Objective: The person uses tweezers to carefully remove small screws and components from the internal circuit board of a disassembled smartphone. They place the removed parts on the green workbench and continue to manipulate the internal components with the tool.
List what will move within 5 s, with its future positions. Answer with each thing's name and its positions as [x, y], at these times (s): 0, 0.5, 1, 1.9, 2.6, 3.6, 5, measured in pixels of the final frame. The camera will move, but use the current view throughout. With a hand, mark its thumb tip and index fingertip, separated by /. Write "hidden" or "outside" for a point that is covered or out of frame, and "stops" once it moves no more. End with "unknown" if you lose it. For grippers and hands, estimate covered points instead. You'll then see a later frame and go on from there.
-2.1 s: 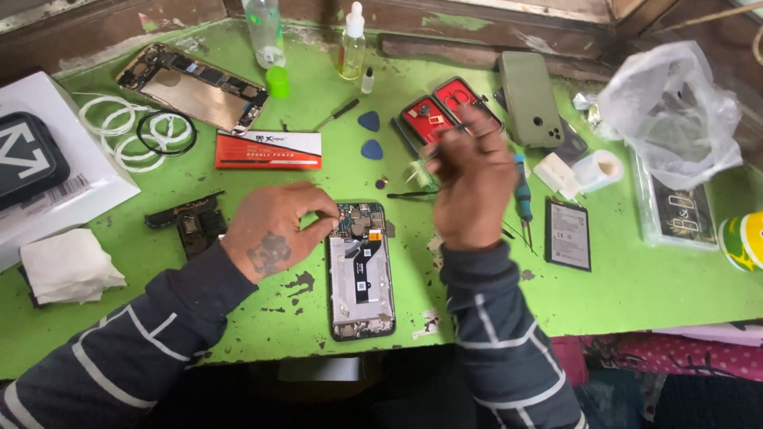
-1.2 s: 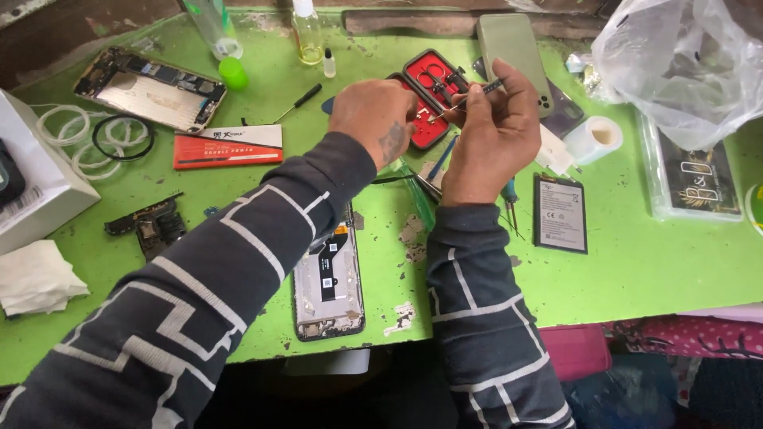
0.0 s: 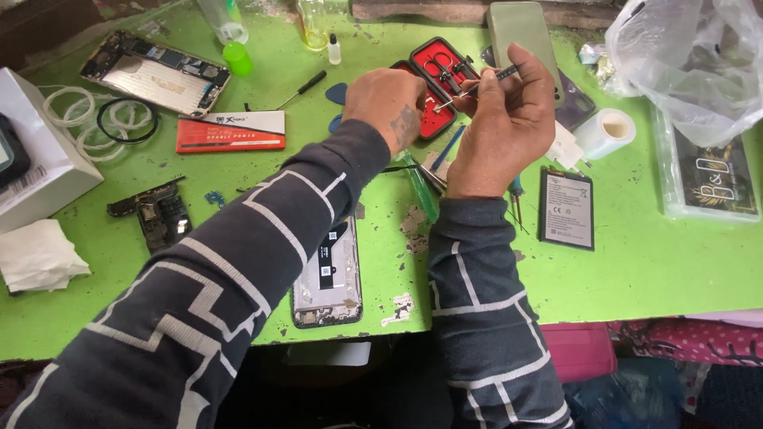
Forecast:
small black precision screwdriver: [479, 85] [479, 87] [430, 73] [335, 97] [325, 108] [316, 169] [288, 187]
left hand: [411, 109]/[417, 113] [429, 98]/[426, 107] [330, 123]/[330, 125] [284, 140]/[280, 144] [291, 150]/[285, 155] [302, 201]/[292, 203] [300, 205]/[299, 208]
right hand: [491, 75]/[516, 51] [494, 76]/[518, 51] [448, 68]/[468, 23] [344, 83]/[352, 51] [338, 94]/[339, 59] [328, 165]/[322, 139] [292, 185]/[283, 176]

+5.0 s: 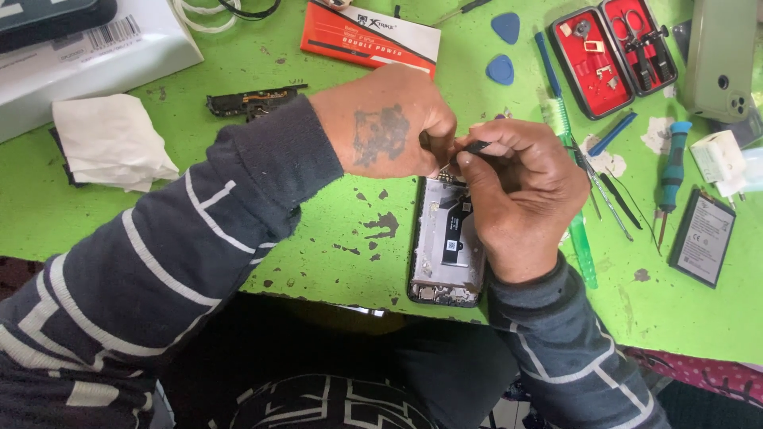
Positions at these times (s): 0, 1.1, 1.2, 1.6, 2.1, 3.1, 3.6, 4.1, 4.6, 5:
small black precision screwdriver: [470, 149] [462, 153] [462, 154] [466, 154] [462, 155] [469, 161] [454, 160] [457, 160] [455, 159] [464, 158]
left hand: [439, 164]/[436, 166] [437, 162]/[439, 165] [441, 160]/[439, 164] [445, 158]/[437, 164] [440, 151]/[446, 161] [432, 151]/[418, 156] [433, 146]/[421, 165] [443, 158]/[432, 165] [414, 149]/[428, 168] [430, 153]/[427, 163]
right hand: [467, 146]/[477, 134] [474, 148]/[480, 147] [473, 148]/[477, 146] [472, 151]/[477, 135] [473, 151]/[477, 142] [465, 154]/[472, 135] [461, 158]/[460, 144] [462, 154]/[460, 150] [455, 157]/[456, 146] [469, 152]/[468, 136]

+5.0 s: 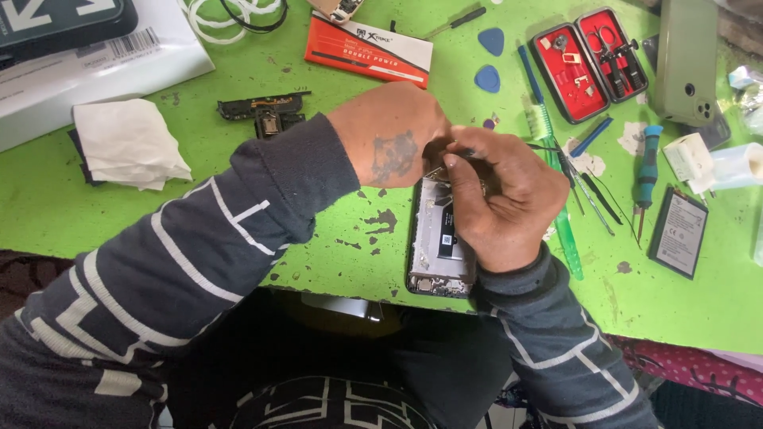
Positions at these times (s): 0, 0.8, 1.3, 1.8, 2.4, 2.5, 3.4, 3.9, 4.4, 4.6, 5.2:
small black precision screwdriver: [455, 155] [447, 155] [522, 139] [553, 137] [547, 131] [545, 129] [564, 126] [707, 128] [699, 77] [712, 77] [726, 75]
left hand: [424, 155]/[421, 165] [414, 150]/[418, 169] [426, 143]/[414, 168] [437, 154]/[442, 175] [430, 179]/[449, 165] [431, 177]/[447, 169] [453, 155]/[457, 166] [532, 82]/[538, 82] [546, 106]/[554, 95] [543, 104]/[551, 100] [544, 94]/[547, 114]
right hand: [460, 150]/[458, 135] [456, 155]/[452, 139] [544, 132]/[583, 95] [575, 130]/[620, 95] [565, 123]/[609, 87] [564, 121]/[611, 82] [592, 114]/[629, 84] [761, 116]/outside [731, 67]/outside [734, 67]/outside [741, 57]/outside

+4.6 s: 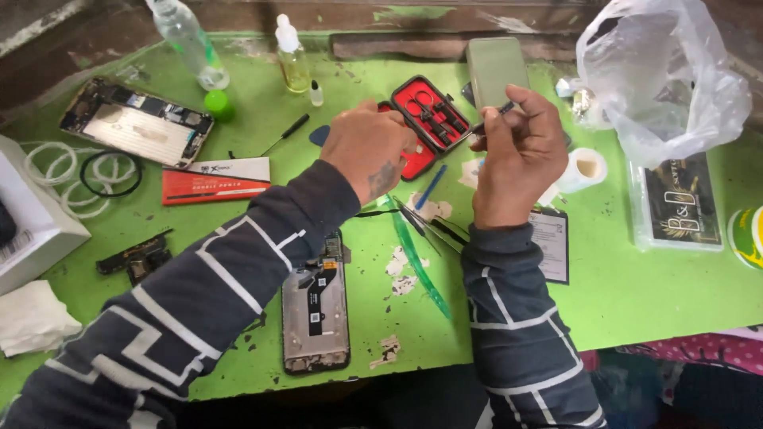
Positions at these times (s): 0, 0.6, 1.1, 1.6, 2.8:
small black precision screwdriver: [479, 126] [478, 127] [469, 124] [429, 142] [356, 201]
left hand: [399, 160]/[405, 155] [401, 151]/[408, 167] [405, 149]/[409, 143] [396, 171]/[397, 171] [329, 219]/[327, 228]
right hand: [494, 113]/[509, 91] [485, 110]/[500, 92] [473, 110]/[487, 94] [446, 128]/[459, 110] [368, 180]/[368, 171]

